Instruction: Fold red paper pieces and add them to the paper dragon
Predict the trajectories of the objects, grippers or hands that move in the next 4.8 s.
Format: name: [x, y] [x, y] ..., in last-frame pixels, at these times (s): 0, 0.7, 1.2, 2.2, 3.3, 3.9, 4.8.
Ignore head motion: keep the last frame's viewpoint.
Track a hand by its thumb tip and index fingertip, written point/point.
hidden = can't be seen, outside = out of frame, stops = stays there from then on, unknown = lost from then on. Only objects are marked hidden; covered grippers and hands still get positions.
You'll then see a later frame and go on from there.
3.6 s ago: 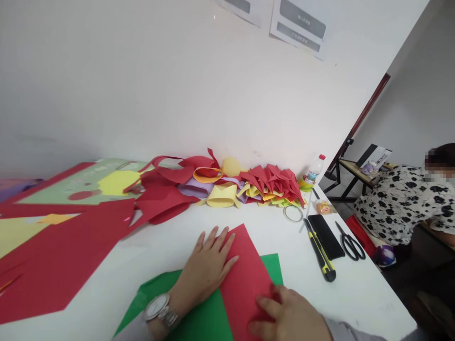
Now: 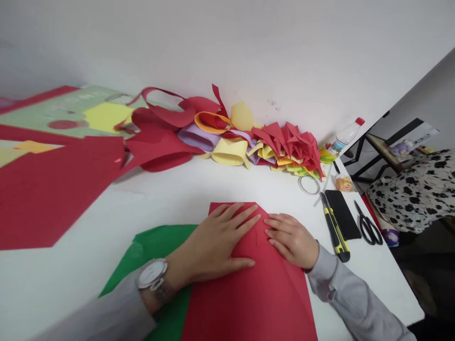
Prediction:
red paper sheet: [250, 282] [250, 277] [251, 274] [258, 274] [257, 280] [258, 281] [260, 278]
left hand: [253, 258]/[260, 216] [241, 210]/[228, 190] [236, 223]/[250, 206] [253, 229]/[261, 212] [242, 253]/[255, 232] [249, 277]/[262, 238] [251, 276]/[263, 237]
right hand: [270, 242]/[263, 237] [264, 239]/[256, 221] [263, 242]/[256, 215] [272, 239]/[265, 219] [265, 240]/[255, 217] [265, 238]/[255, 217] [256, 220]/[257, 200]

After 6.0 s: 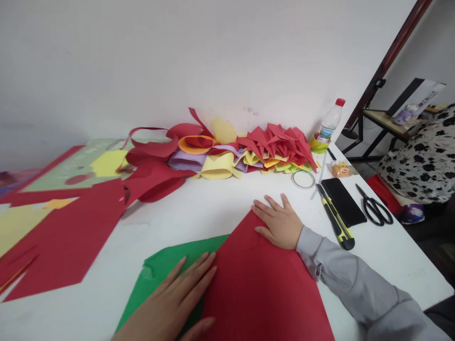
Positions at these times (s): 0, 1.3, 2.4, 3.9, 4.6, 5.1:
red paper sheet: [259, 286] [264, 274] [257, 282] [261, 290] [259, 294] [260, 295]
left hand: [210, 319]/[223, 269] [260, 239]/[262, 216] [252, 233]/[258, 215] [266, 245]/[261, 215] stops
right hand: [255, 229]/[251, 207] [277, 225]/[281, 223] [263, 264]/[256, 234] [271, 252]/[262, 227] [312, 310]/[272, 247] [293, 298]/[269, 238]

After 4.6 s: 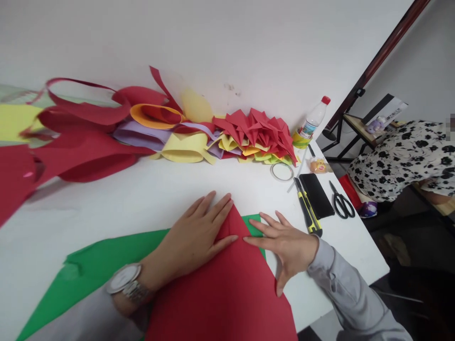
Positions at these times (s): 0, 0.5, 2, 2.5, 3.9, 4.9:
red paper sheet: [224, 287] [225, 288] [233, 284] [235, 282] [236, 287] [247, 277]
left hand: [236, 236]/[234, 204] [237, 235]/[236, 203] [231, 240]/[234, 216] [235, 242]/[235, 214] [237, 247]/[233, 216] [241, 259]/[234, 220]
right hand: [278, 297]/[244, 239] [260, 287]/[241, 230] [231, 223]/[227, 212] [238, 216]/[227, 204] [232, 211]/[226, 196] [235, 201]/[227, 192]

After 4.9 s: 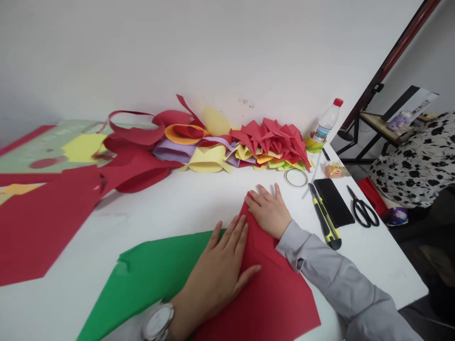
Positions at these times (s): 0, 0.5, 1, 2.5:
red paper sheet: [264, 284] [261, 285] [256, 284] [231, 260]
left hand: [258, 266]/[250, 227] outside/[233, 280] unknown
right hand: [250, 208]/[244, 199] [249, 207]/[246, 198] [250, 206]/[246, 198] [257, 278]/[231, 281]

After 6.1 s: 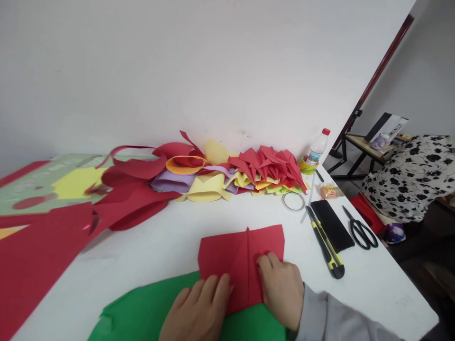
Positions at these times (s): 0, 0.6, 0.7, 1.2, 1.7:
left hand: [214, 293]/[230, 278] [252, 305]/[265, 266] [252, 304]/[264, 265] [241, 292]/[259, 265] [245, 300]/[259, 264]
right hand: [270, 277]/[261, 267] [267, 272]/[258, 262] [266, 273]/[259, 264] [259, 270]/[255, 254] [247, 292]/[255, 253]

